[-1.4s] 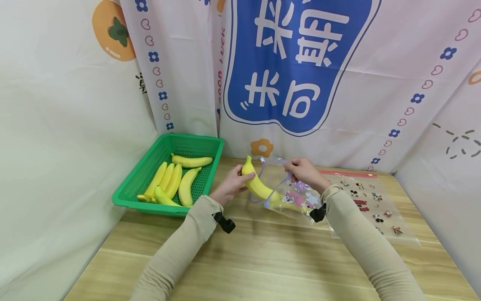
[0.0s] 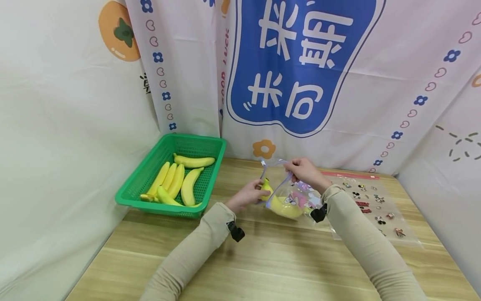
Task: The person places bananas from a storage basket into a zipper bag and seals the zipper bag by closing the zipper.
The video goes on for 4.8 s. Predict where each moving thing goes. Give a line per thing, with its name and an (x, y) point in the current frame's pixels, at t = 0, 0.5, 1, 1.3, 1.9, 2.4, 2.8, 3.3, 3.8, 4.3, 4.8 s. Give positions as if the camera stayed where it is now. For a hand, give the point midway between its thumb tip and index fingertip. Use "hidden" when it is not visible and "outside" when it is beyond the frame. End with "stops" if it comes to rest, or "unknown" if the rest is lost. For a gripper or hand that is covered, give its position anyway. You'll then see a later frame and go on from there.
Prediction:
left hand: (263, 189) (265, 190) (265, 194) (265, 195) (259, 185) (234, 164) (214, 155) (203, 157) (196, 161) (197, 164) (198, 167)

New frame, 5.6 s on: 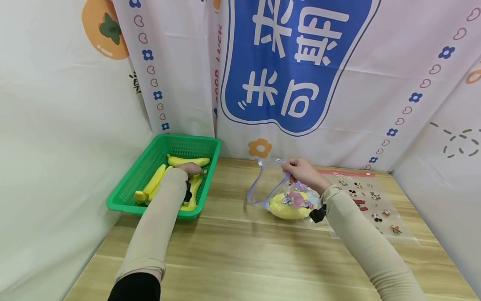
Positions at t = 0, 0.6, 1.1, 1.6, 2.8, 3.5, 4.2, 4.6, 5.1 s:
yellow banana: (194, 188) (193, 189) (191, 185) (188, 180) (203, 168) (235, 182) (256, 189) (263, 190) (266, 193)
left hand: (195, 173) (197, 171) (194, 164) (188, 156) (189, 141) (218, 157) (236, 168) (244, 174) (249, 178)

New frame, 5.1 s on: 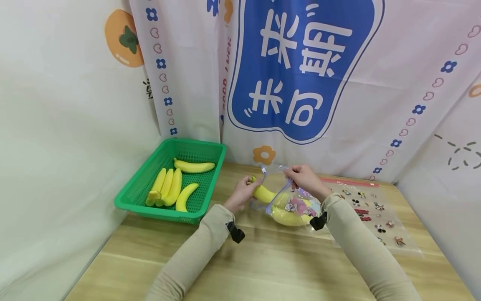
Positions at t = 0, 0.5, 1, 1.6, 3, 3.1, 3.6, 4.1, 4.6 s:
clear cartoon-print bag with purple zipper: (293, 201) (294, 201) (293, 199) (293, 199) (287, 195) (286, 195) (279, 193) (276, 186) (272, 186)
yellow banana: (289, 219) (289, 219) (289, 219) (289, 219) (289, 219) (289, 219) (279, 211) (275, 209) (267, 208)
yellow banana: (269, 196) (272, 199) (278, 198) (284, 199) (276, 192) (276, 192) (281, 190) (275, 183) (276, 183)
left hand: (253, 182) (255, 184) (259, 186) (264, 189) (255, 202) (253, 200) (246, 184) (243, 171) (248, 165)
right hand: (280, 176) (280, 176) (280, 174) (280, 172) (268, 175) (266, 174) (268, 169) (283, 161) (284, 149)

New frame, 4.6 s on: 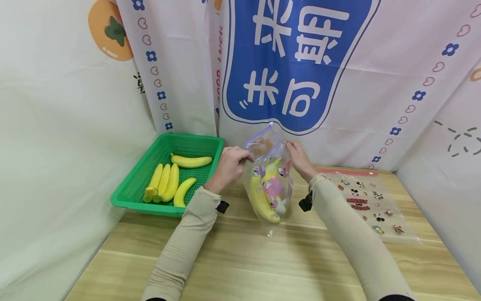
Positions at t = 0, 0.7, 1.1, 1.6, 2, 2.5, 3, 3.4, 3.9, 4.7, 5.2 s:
left hand: (244, 159) (234, 149) (232, 143) (229, 142) (224, 148) (250, 151) (266, 147) (282, 146) (294, 146) stops
right hand: (280, 142) (287, 147) (294, 154) (301, 161) (298, 157) stops

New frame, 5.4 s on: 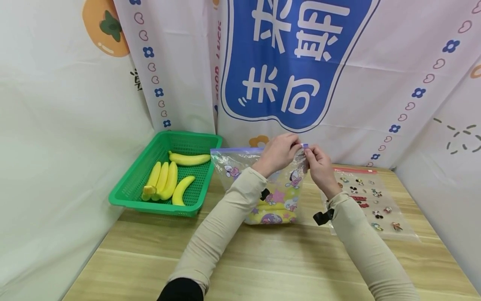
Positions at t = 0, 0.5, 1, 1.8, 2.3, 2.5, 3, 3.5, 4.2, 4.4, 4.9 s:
left hand: (294, 147) (297, 148) (297, 149) (277, 149) (269, 149) (265, 149) (258, 148) (253, 147) (244, 147) stops
right hand: (298, 152) (299, 152) (300, 152) (303, 153) (307, 153) (307, 154) (309, 154) stops

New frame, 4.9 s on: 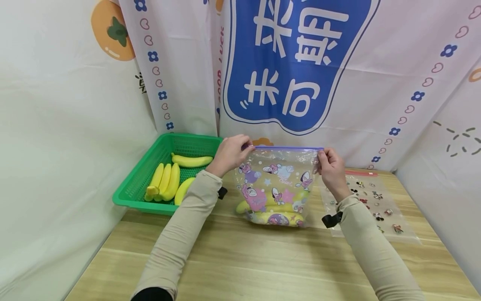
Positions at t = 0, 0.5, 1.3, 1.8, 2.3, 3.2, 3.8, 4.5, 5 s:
clear cartoon-print bag with purple zipper: (274, 186) (275, 186) (278, 186) (278, 185) (279, 185) (274, 170) (272, 158) (269, 156) (270, 154)
left hand: (247, 149) (243, 148) (233, 147) (234, 146) (236, 153) (233, 139) (231, 131) (227, 127) (234, 134)
right hand: (312, 155) (313, 154) (317, 154) (318, 154) (316, 151) (306, 142) (304, 133) (297, 134) (298, 138)

